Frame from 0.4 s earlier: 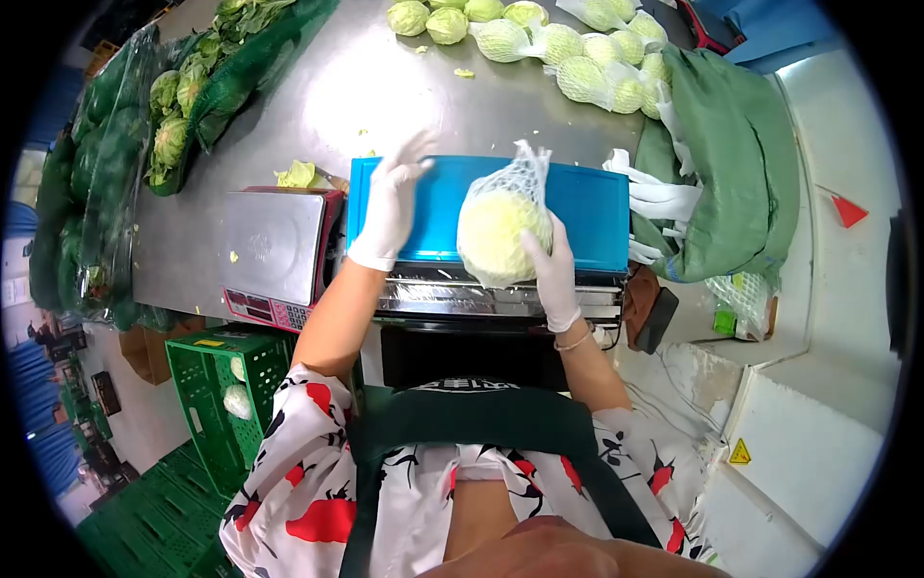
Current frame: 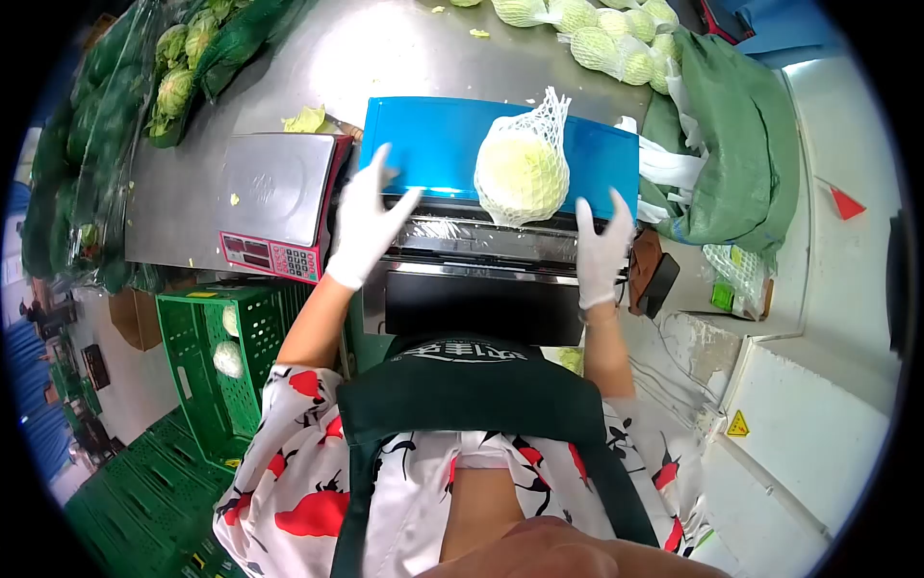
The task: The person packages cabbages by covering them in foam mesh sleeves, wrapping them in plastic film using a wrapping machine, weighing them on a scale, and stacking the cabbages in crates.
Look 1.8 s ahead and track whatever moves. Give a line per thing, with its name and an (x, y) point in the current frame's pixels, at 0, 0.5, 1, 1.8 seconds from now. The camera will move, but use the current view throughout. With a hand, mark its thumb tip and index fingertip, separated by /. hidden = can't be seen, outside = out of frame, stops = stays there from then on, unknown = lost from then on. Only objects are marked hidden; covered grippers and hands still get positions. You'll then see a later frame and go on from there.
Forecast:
cabbage in white foam mesh sleeve: (521, 173) (521, 173) (521, 173) (498, 329)
clear plastic wrapping film: (488, 234) (508, 256) (515, 133) (463, 289)
left hand: (421, 191)/(398, 150) (437, 275)/(451, 265) (475, 191)/(478, 94) (468, 311)/(486, 328)
right hand: (578, 205)/(610, 192) (576, 274)/(573, 264) (558, 215)/(578, 124) (527, 320)/(506, 325)

